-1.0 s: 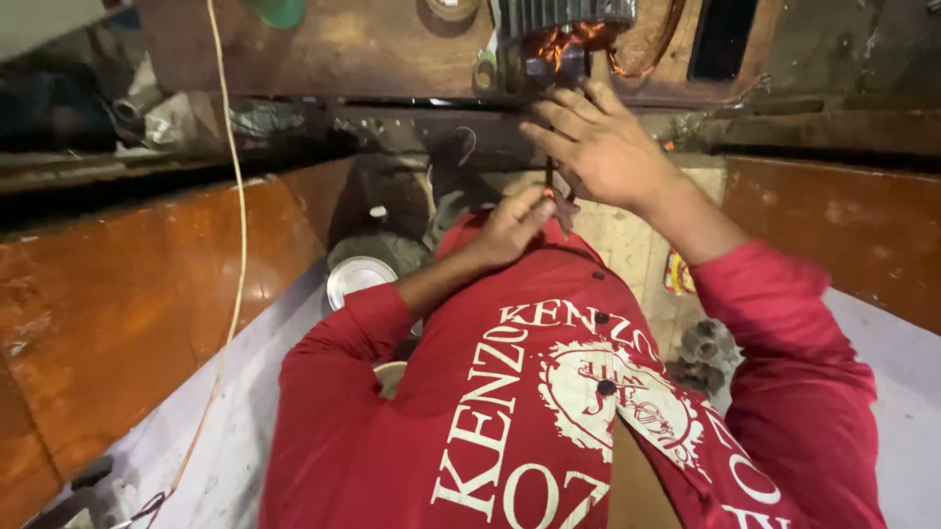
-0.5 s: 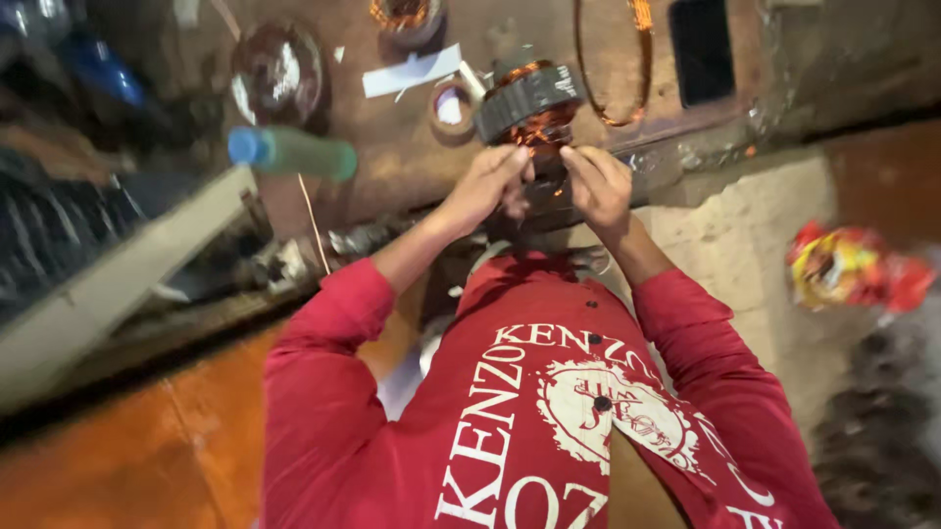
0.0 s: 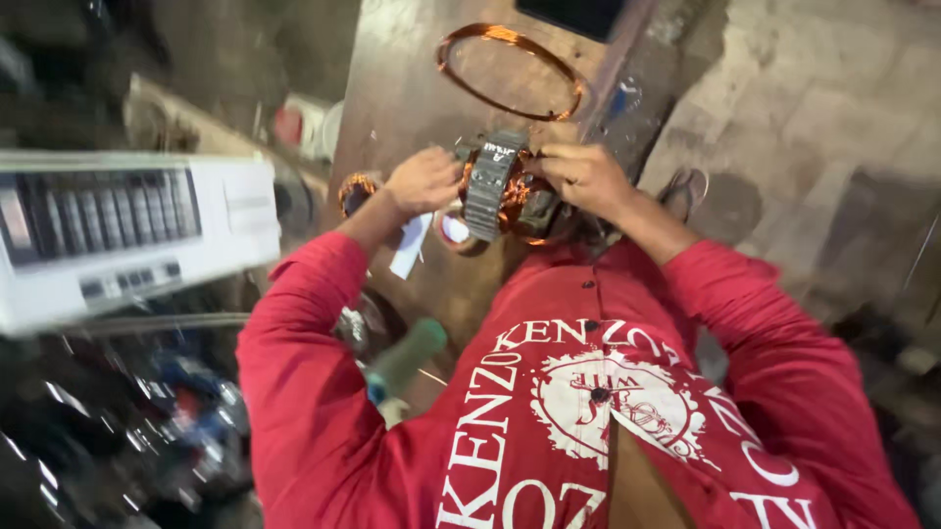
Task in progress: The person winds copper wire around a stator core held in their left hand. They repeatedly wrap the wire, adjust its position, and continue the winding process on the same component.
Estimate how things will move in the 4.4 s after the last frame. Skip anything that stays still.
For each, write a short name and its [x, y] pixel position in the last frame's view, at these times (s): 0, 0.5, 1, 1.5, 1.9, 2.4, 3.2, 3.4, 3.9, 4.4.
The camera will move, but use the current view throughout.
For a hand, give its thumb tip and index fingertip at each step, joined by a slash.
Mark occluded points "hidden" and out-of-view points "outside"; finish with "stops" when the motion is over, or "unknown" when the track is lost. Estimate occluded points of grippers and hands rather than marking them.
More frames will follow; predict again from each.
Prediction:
grey ribbed stator core with copper windings: [493, 187] [511, 173] [514, 175] [513, 166] stops
left hand: [460, 188]/[475, 174] [463, 161]/[471, 153] [493, 172]/[498, 149] [501, 163]/[500, 142] [513, 168]/[512, 148] [492, 169]/[495, 146] [508, 157]/[505, 113] [505, 154]/[499, 108] [513, 159]/[513, 136] [515, 156]/[519, 136]
right hand: [556, 167]/[541, 158] [553, 182]/[550, 169] [560, 170]/[569, 161] [557, 177]/[557, 166] [561, 175]/[566, 166] [555, 179]/[564, 170] [554, 177]/[549, 164] [547, 175]/[552, 161] [553, 172]/[550, 157] [555, 179]/[555, 167]

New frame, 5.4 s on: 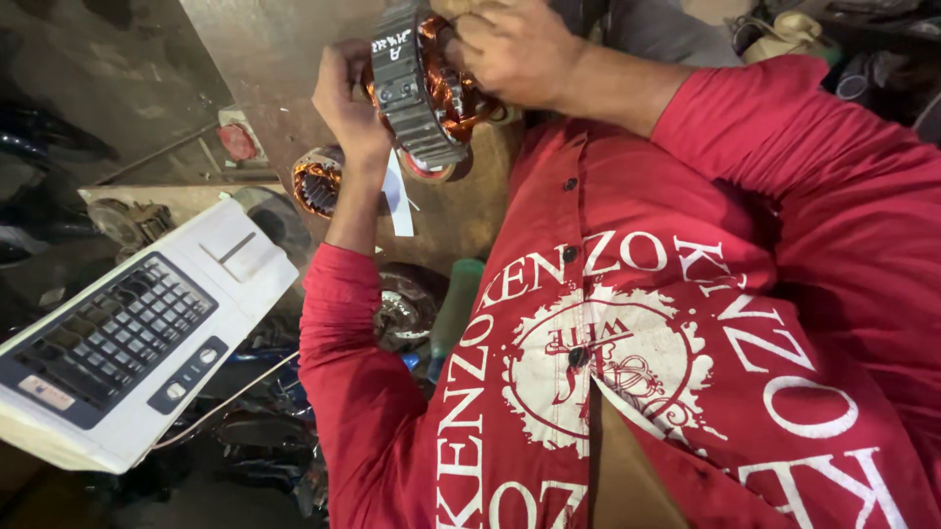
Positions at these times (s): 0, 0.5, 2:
left hand: [398, 65]/[372, 49] [373, 79]/[368, 85] [393, 77]/[390, 40]
right hand: [466, 60]/[468, 51] [444, 34]/[455, 18] [455, 66]/[430, 17]

